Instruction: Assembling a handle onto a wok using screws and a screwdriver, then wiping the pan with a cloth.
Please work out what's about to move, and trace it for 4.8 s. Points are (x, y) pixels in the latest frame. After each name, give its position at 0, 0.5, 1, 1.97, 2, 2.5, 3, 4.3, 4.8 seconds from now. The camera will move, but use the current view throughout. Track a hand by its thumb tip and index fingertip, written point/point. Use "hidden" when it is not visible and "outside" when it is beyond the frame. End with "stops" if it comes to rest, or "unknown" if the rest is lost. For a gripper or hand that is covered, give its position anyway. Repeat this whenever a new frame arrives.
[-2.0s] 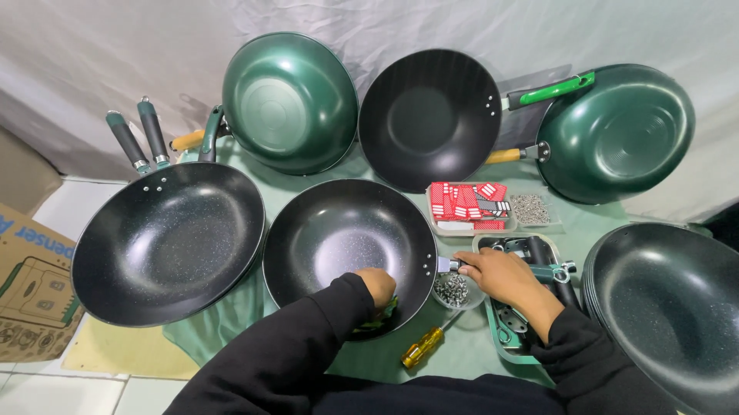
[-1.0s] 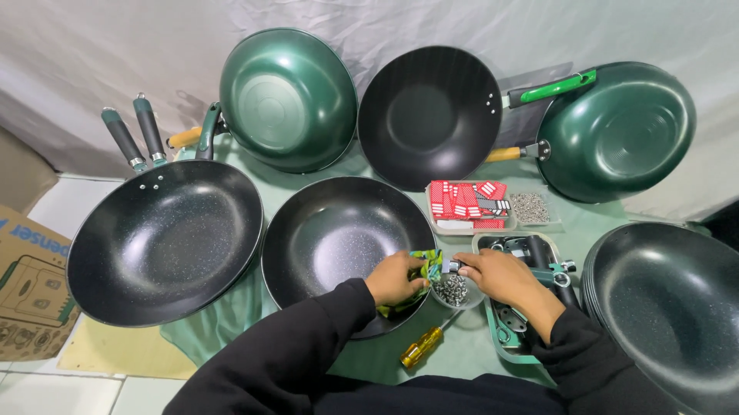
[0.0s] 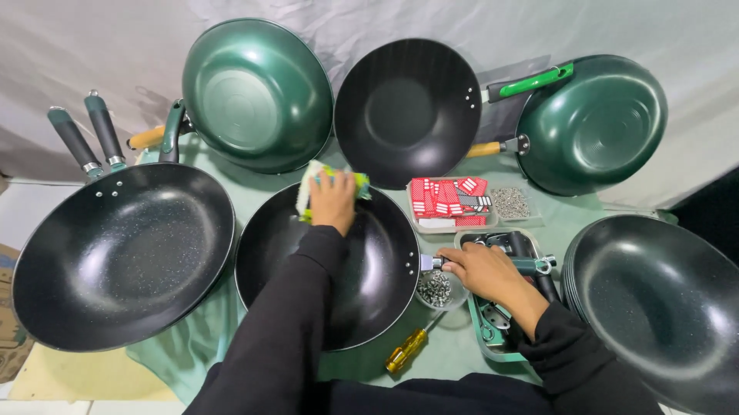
green and yellow patterned cloth: (328, 187) (276, 200) (252, 257) (394, 268) (394, 265) (331, 243) (373, 294) (357, 310) (355, 241)
left hand: (345, 187)/(350, 174) (281, 206)/(284, 184) (279, 262)/(267, 251) (382, 299)/(400, 264) (381, 297)/(400, 261) (331, 251)/(331, 233) (365, 282)/(372, 272) (358, 281)/(351, 287) (353, 252)/(358, 234)

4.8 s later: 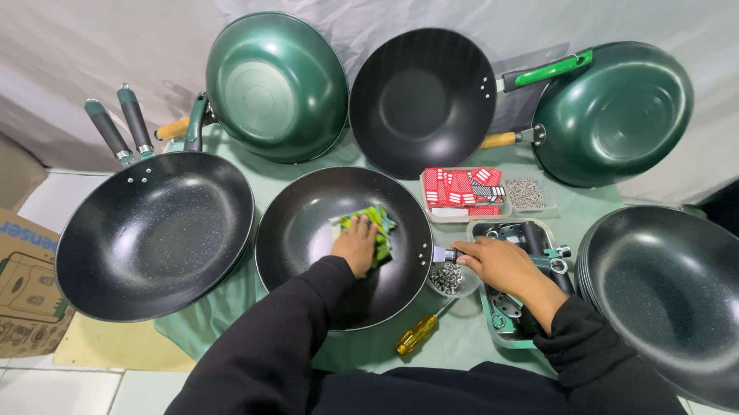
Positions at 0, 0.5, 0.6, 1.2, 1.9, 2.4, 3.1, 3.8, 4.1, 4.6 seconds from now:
green and yellow patterned cloth: (369, 231) (300, 244) (296, 260) (391, 239) (316, 234) (392, 293) (334, 211) (349, 273) (390, 255) (396, 209)
left hand: (367, 242)/(373, 224) (335, 236)/(329, 237) (337, 251)/(333, 255) (386, 254)/(396, 240) (334, 239)/(323, 239) (386, 293)/(374, 290) (332, 222)/(330, 205) (370, 281)/(361, 285) (398, 272)/(401, 252) (393, 230)/(406, 205)

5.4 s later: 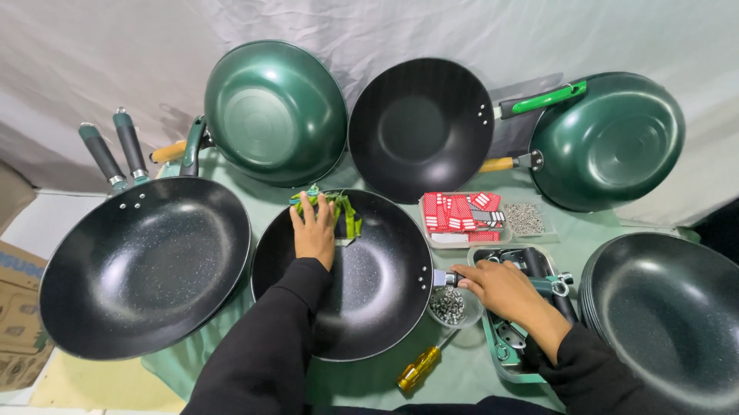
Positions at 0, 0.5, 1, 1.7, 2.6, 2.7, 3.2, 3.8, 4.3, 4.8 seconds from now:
green and yellow patterned cloth: (327, 211) (314, 274) (389, 317) (356, 249) (392, 288) (395, 271) (336, 224) (368, 303) (359, 259) (320, 288)
left hand: (325, 224)/(331, 200) (315, 277)/(301, 269) (383, 334)/(386, 317) (359, 269)/(353, 242) (390, 317)/(395, 299) (395, 321)/(403, 289) (345, 251)/(344, 238) (374, 301)/(367, 307) (359, 273)/(357, 251) (340, 278)/(336, 281)

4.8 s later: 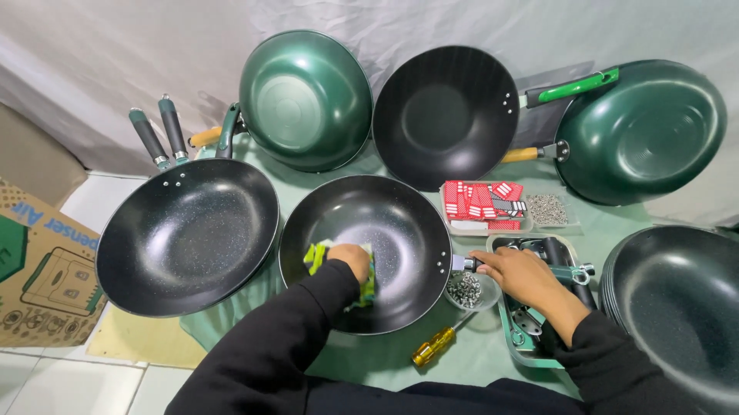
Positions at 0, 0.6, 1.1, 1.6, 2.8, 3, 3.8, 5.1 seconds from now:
green and yellow patterned cloth: (341, 269) (399, 230) (330, 223) (390, 307) (373, 301) (389, 291) (359, 220) (371, 217)
left hand: (361, 259)/(356, 263) (404, 255)/(404, 249) (355, 234)/(347, 240) (391, 297)/(381, 290) (373, 289)/(365, 281) (389, 283)/(386, 278) (359, 228)/(355, 225) (374, 238)/(363, 229)

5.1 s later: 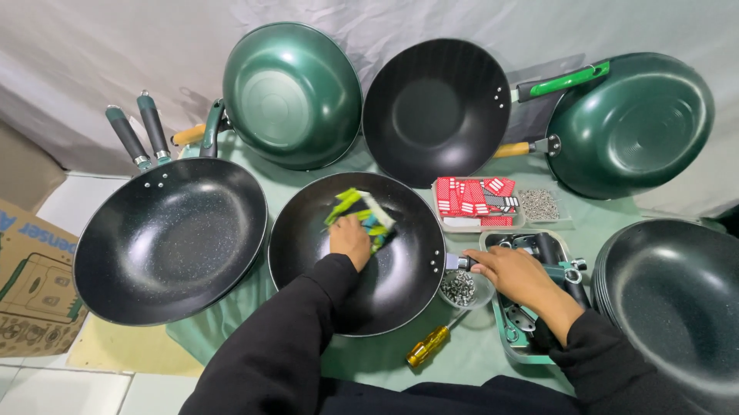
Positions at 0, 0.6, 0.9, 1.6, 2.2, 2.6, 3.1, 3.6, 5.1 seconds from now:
green and yellow patterned cloth: (364, 217) (360, 300) (407, 269) (390, 195) (298, 205) (297, 245) (368, 299) (442, 266) (457, 253)
left hand: (367, 238)/(355, 229) (372, 283)/(361, 284) (403, 293)/(414, 271) (395, 215)/(411, 192) (317, 201)/(312, 181) (317, 250)/(307, 247) (354, 316)/(349, 300) (443, 281)/(438, 258) (463, 272)/(449, 254)
right hand: (474, 268)/(466, 253) (473, 266)/(466, 252) (474, 266)/(467, 250) (472, 265)/(462, 250) (471, 262)/(462, 248) (475, 260)/(466, 248) (516, 277)/(502, 251) (529, 272)/(520, 248) (548, 277)/(541, 258)

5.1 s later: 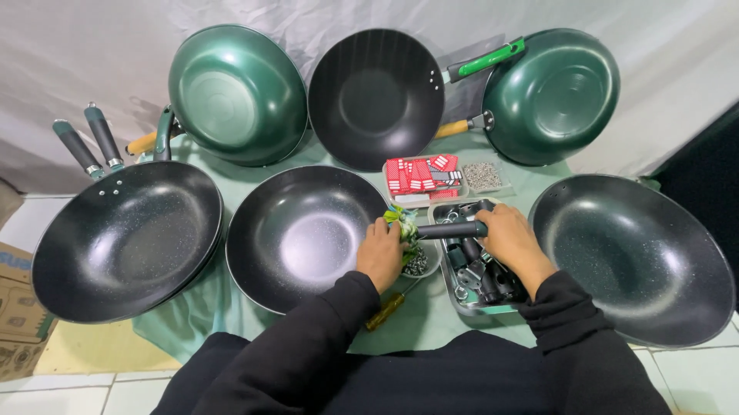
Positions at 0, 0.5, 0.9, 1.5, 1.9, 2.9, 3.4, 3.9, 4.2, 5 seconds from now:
green and yellow patterned cloth: (401, 226) (410, 219) (480, 209) (478, 210) (423, 216) (510, 199) (447, 205) (422, 212) (446, 210) (500, 201)
left hand: (408, 242)/(394, 228) (415, 233)/(411, 219) (481, 236)/(477, 209) (469, 229)/(472, 210) (423, 228)/(423, 214) (517, 218)/(515, 198) (448, 224)/(444, 205) (424, 229)/(420, 210) (458, 231)/(445, 207) (502, 227)/(498, 202)
right hand: (485, 237)/(478, 221) (486, 243)/(483, 208) (485, 234)/(493, 200) (485, 235)/(497, 200) (483, 231)/(497, 200) (495, 228)/(499, 216) (483, 223)/(490, 203) (485, 223)/(492, 201) (490, 218)/(496, 199) (488, 224)/(496, 208)

